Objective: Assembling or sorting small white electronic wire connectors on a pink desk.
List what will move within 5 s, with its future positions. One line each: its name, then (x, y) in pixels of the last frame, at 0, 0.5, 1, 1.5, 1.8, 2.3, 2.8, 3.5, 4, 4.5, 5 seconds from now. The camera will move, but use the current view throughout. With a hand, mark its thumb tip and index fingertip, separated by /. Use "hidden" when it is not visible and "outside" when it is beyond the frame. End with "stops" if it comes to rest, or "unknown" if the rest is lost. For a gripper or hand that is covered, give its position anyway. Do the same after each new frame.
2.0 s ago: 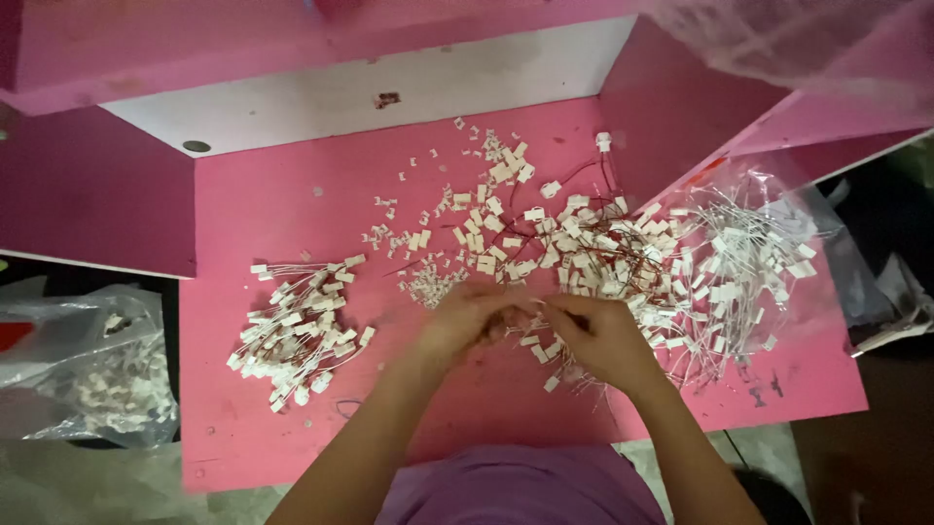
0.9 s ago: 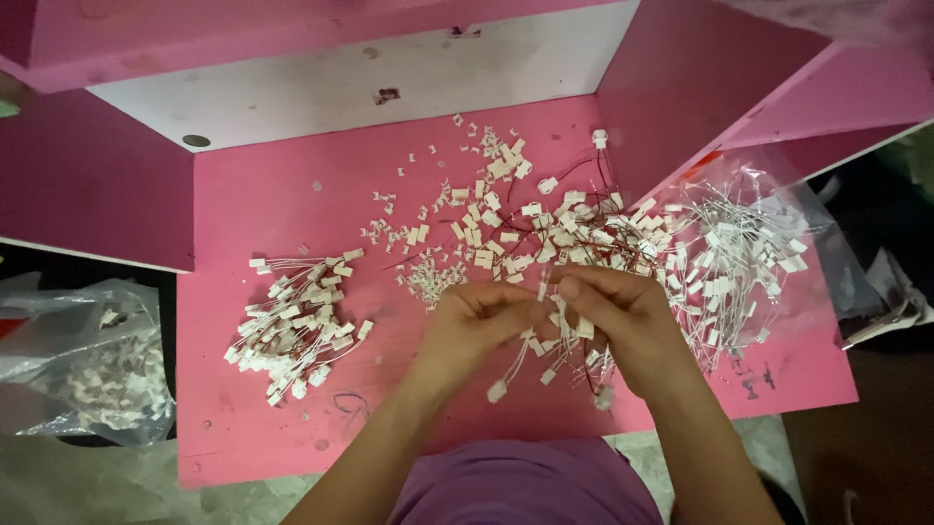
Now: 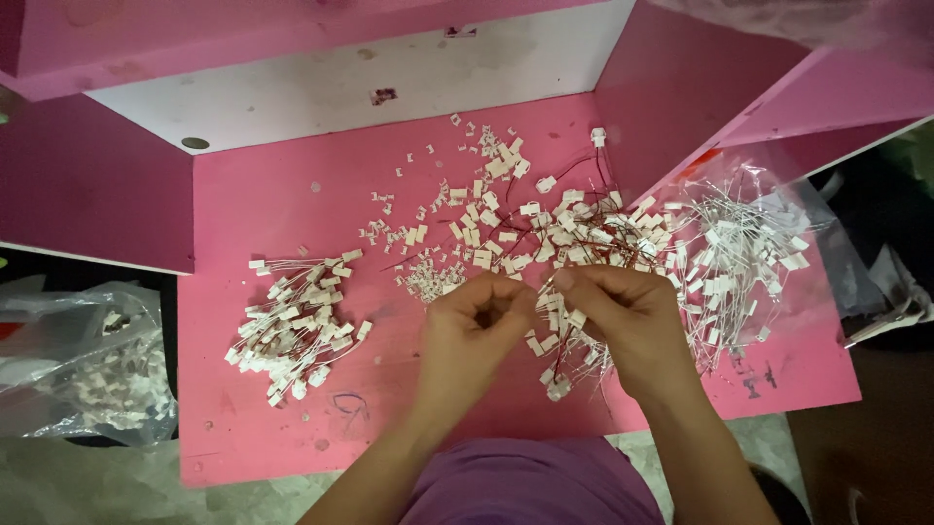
white-wire lead with white plug: (499, 367) (475, 383) (452, 400) (452, 409) (453, 415) (448, 423) hidden hidden (432, 419) hidden hidden
red-black wire lead with white plug: (559, 373) (508, 360) (517, 363) (525, 368) (530, 371) (529, 359) hidden hidden hidden (494, 356) hidden
cream connector housing: (576, 318) (567, 310) (566, 311) (568, 316) (569, 319) hidden hidden hidden hidden hidden (546, 319)
left hand: (527, 300)/(531, 300) (523, 324)/(529, 326) (520, 329)/(526, 333) (535, 342)/(531, 340) (528, 339)/(532, 347) (527, 333)/(528, 336) (526, 318)/(524, 308) (517, 326)/(514, 322) (519, 331)/(520, 330) (515, 327)/(514, 331) (522, 346)/(517, 328)
right hand: (568, 280)/(558, 280) (574, 277)/(557, 292) (570, 282)/(559, 293) (580, 279)/(566, 297) (569, 290)/(561, 310) (564, 294)/(556, 308) (561, 302)/(538, 300) (534, 312)/(521, 322) (537, 317)/(522, 318) (537, 314)/(523, 324) (573, 310)/(553, 298)

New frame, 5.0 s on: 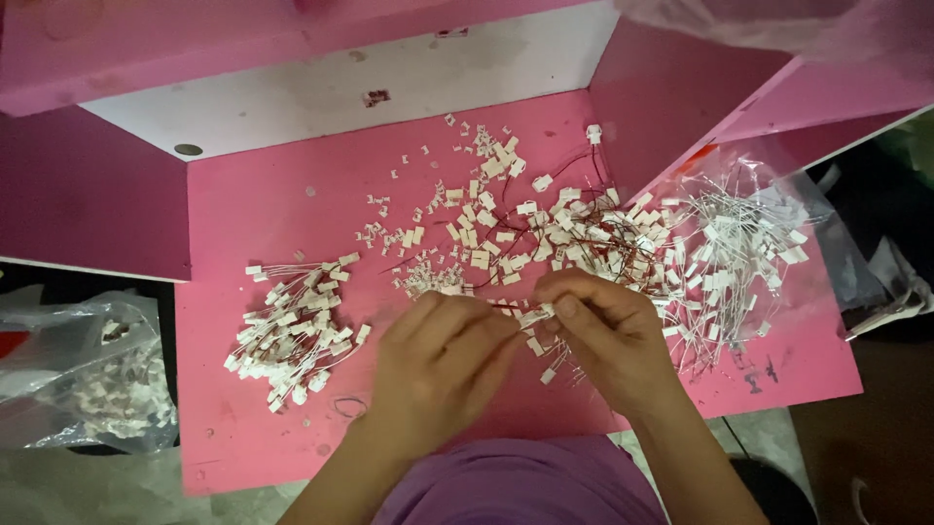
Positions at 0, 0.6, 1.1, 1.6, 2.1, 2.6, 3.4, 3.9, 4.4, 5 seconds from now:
white-wire lead with white plug: hidden hidden hidden hidden hidden (492, 334) (481, 377) (474, 382) (471, 385) (468, 396)
red-black wire lead with white plug: hidden hidden hidden hidden hidden (489, 351) (497, 374) (488, 374) hidden hidden
cream connector housing: (540, 312) (536, 314) (527, 317) (522, 316) (523, 318) (522, 323) (505, 338) (507, 330) (505, 314) (507, 319)
left hand: (515, 340)/(509, 322) (509, 337)/(505, 329) (513, 331)/(509, 317) (507, 336)/(510, 315) (506, 334)/(514, 317) (479, 317)/(484, 301) (440, 308)/(435, 305) (497, 317)/(502, 295) (497, 334)/(496, 311) (494, 337)/(490, 317)
right hand: (567, 301)/(547, 291) (560, 305)/(541, 290) (543, 304)/(526, 302) (536, 301)/(517, 310) (532, 304)/(519, 307) (534, 308)/(522, 315) (502, 322)/(500, 336) (514, 310)/(503, 317) (517, 305)/(521, 313) (521, 306)/(523, 315)

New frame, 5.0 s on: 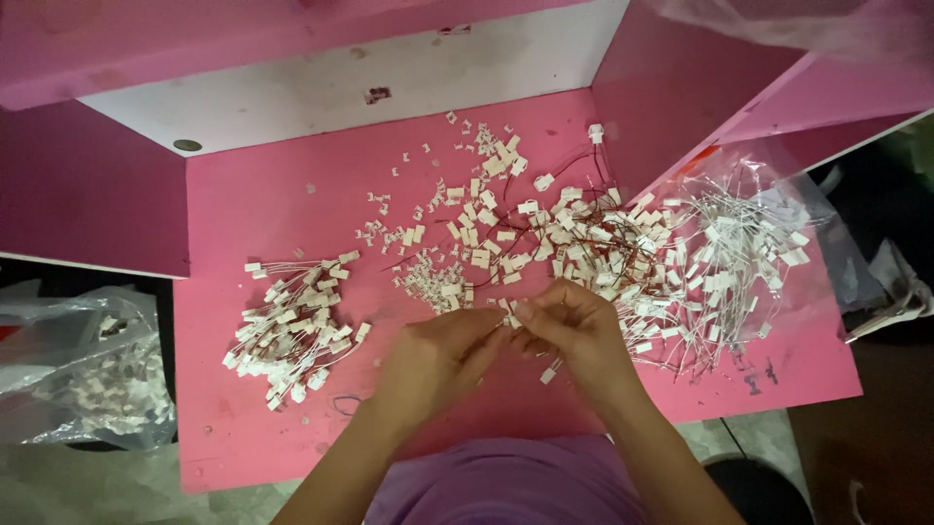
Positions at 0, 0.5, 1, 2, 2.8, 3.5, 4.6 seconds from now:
red-black wire lead with white plug: hidden hidden hidden (513, 340) (544, 293) hidden (482, 358)
left hand: (500, 337)/(497, 317) (495, 349)/(494, 331) (403, 293)/(405, 286) (536, 288)/(545, 308) (536, 305)/(538, 301) (492, 301)/(491, 312) (528, 311)/(518, 326)
right hand: (527, 306)/(529, 316) (514, 329)/(511, 333) (551, 299)/(548, 304) (565, 273)/(554, 268) (555, 280)/(543, 272) (535, 285)/(525, 276) (570, 277)/(551, 246)

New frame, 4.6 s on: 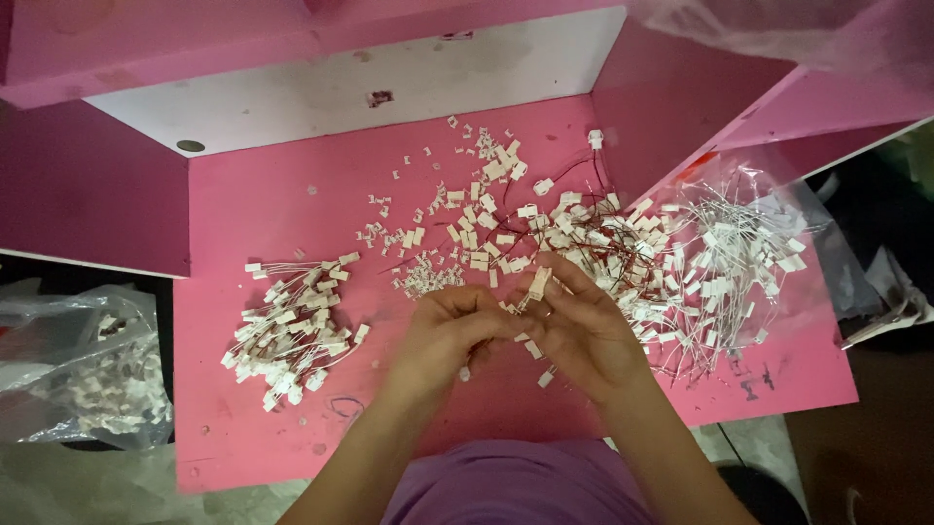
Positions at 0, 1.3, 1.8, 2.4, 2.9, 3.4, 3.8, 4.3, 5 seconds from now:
cream connector housing: (540, 283) (525, 282) (528, 283) (530, 279) hidden hidden hidden hidden (543, 323)
left hand: (512, 321)/(503, 335) (501, 313)/(506, 320) (502, 300)/(508, 307) (501, 301)/(507, 305) (483, 313)/(491, 294) (519, 306)/(525, 290) (525, 324)/(535, 311) (524, 327)/(529, 302) (536, 325)/(538, 306)
right hand: (555, 287)/(537, 256) (536, 289)/(517, 256) (538, 293)/(524, 266) (546, 280)/(528, 260) (569, 304)/(562, 304) (531, 317)/(525, 329) (539, 315)/(530, 321) (550, 310)/(542, 305) (558, 313)/(552, 317)

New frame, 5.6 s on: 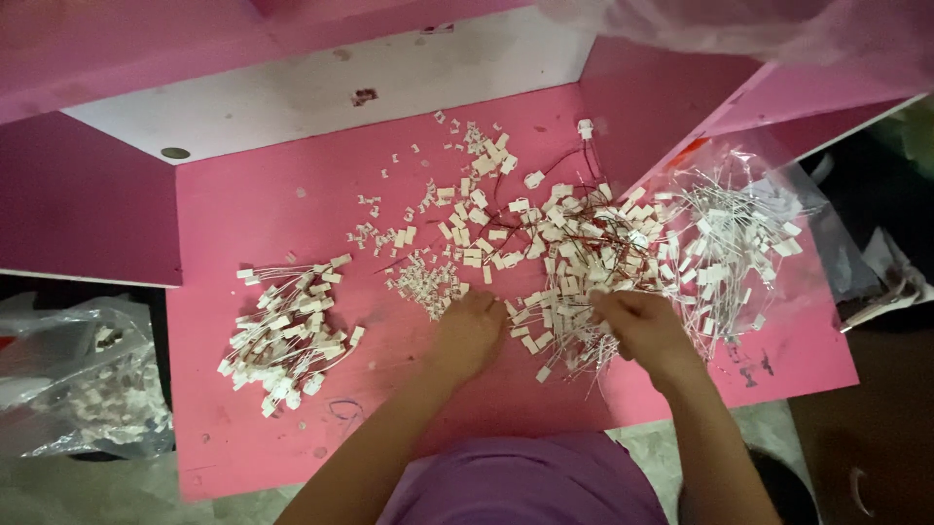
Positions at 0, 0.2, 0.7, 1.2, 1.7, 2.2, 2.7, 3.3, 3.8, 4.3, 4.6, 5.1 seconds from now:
red-black wire lead with white plug: hidden (544, 371) (529, 383) (514, 378) (487, 402) (548, 376) (536, 378) (522, 373) (467, 279) hidden hidden hidden
cream connector housing: (538, 330) (542, 336) (551, 349) (571, 341) (526, 374) (577, 327) (569, 331) (555, 325) (539, 311) (530, 317) (523, 316) (512, 314)
white-wire lead with white plug: hidden hidden (520, 306) (530, 307) (493, 314) (475, 372) (486, 395) (456, 394) (444, 392) (435, 393) (411, 404) hidden
left hand: (498, 321)/(496, 311) (498, 322)/(496, 316) (478, 299)/(481, 295) (453, 255)/(447, 239) (484, 265)/(497, 268) (520, 318)/(534, 321) (524, 339)/(538, 341) (520, 327)/(529, 331) (513, 337)/(517, 344) (510, 337)/(509, 350) (509, 339)/(509, 354) (502, 327)/(501, 334)
right hand: (594, 299)/(593, 324) (553, 324)/(549, 316) (530, 325)/(520, 307) (556, 309)/(543, 318) (509, 347)/(503, 343) (557, 287)/(548, 287) (548, 294)/(543, 294) (549, 289)/(541, 297) (557, 311)/(541, 299) (542, 313)/(527, 303) (530, 320)/(514, 301) (527, 308)/(513, 295)

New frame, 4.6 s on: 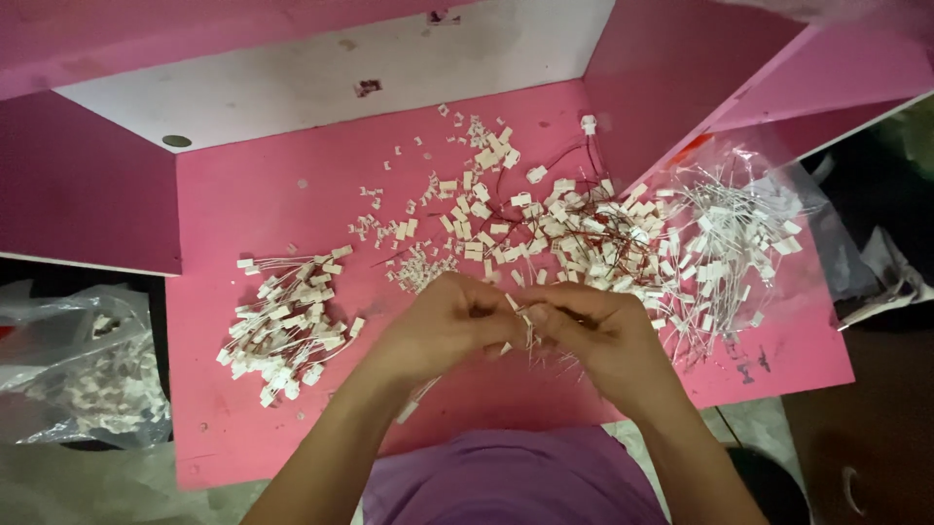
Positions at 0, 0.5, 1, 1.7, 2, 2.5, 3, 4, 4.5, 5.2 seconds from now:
cream connector housing: (532, 311) (521, 309) (508, 313) (533, 340) (529, 336) (513, 331) (514, 326) (515, 315) (508, 319) hidden
white-wire lead with white plug: (419, 397) hidden hidden (499, 367) (484, 367) hidden hidden hidden hidden hidden
left hand: (518, 334)/(518, 348) (511, 322)/(509, 329) (484, 321)/(487, 321) (455, 312)/(448, 314) (458, 318)/(456, 298) (503, 321)/(508, 308) (506, 324)/(509, 307) (502, 331)/(506, 308) (503, 331)/(503, 310) (429, 254)/(425, 257)
right hand: (538, 315)/(523, 296) (536, 303)/(522, 290) (522, 308)/(507, 300) (538, 327)/(532, 332) (534, 321)/(531, 333) (517, 317)/(508, 325) (526, 317)/(515, 310) (536, 306)/(527, 305) (517, 310)/(512, 311) (532, 339)/(520, 329)

